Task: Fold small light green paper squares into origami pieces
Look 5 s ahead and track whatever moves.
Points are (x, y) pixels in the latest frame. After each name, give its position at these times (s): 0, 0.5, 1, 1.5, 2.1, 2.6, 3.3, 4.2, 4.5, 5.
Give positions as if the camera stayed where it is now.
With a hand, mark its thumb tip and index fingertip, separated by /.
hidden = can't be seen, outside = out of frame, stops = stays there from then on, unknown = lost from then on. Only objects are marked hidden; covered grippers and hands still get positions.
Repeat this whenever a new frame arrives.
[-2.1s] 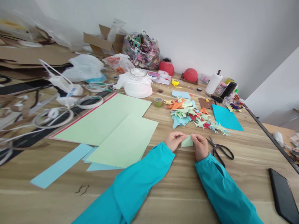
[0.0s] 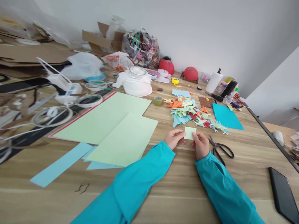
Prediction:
small light green paper square: (190, 133) (192, 136) (192, 137) (188, 134) (187, 137) (184, 143) (189, 133) stops
left hand: (189, 133)/(187, 133) (193, 141)/(188, 138) (192, 140)/(189, 139) (186, 135)/(186, 135) (189, 134)/(188, 135) (188, 132)/(188, 137) (189, 133)/(188, 135) (189, 136)/(190, 130) (190, 140)/(189, 133) (190, 136)/(188, 132)
right hand: (193, 133)/(192, 135) (191, 135)/(190, 134) (198, 131)/(195, 136) (192, 133)/(191, 133) (193, 133)/(191, 137) (188, 136)/(189, 142) (195, 132)/(194, 135) stops

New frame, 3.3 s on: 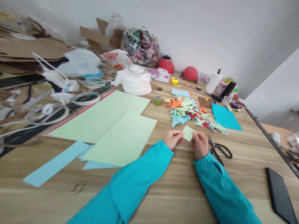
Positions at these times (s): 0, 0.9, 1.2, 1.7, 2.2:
left hand: (188, 133)/(187, 135) (188, 136)/(189, 130) (189, 140)/(188, 133) (189, 136)/(187, 132) (188, 135)/(187, 132)

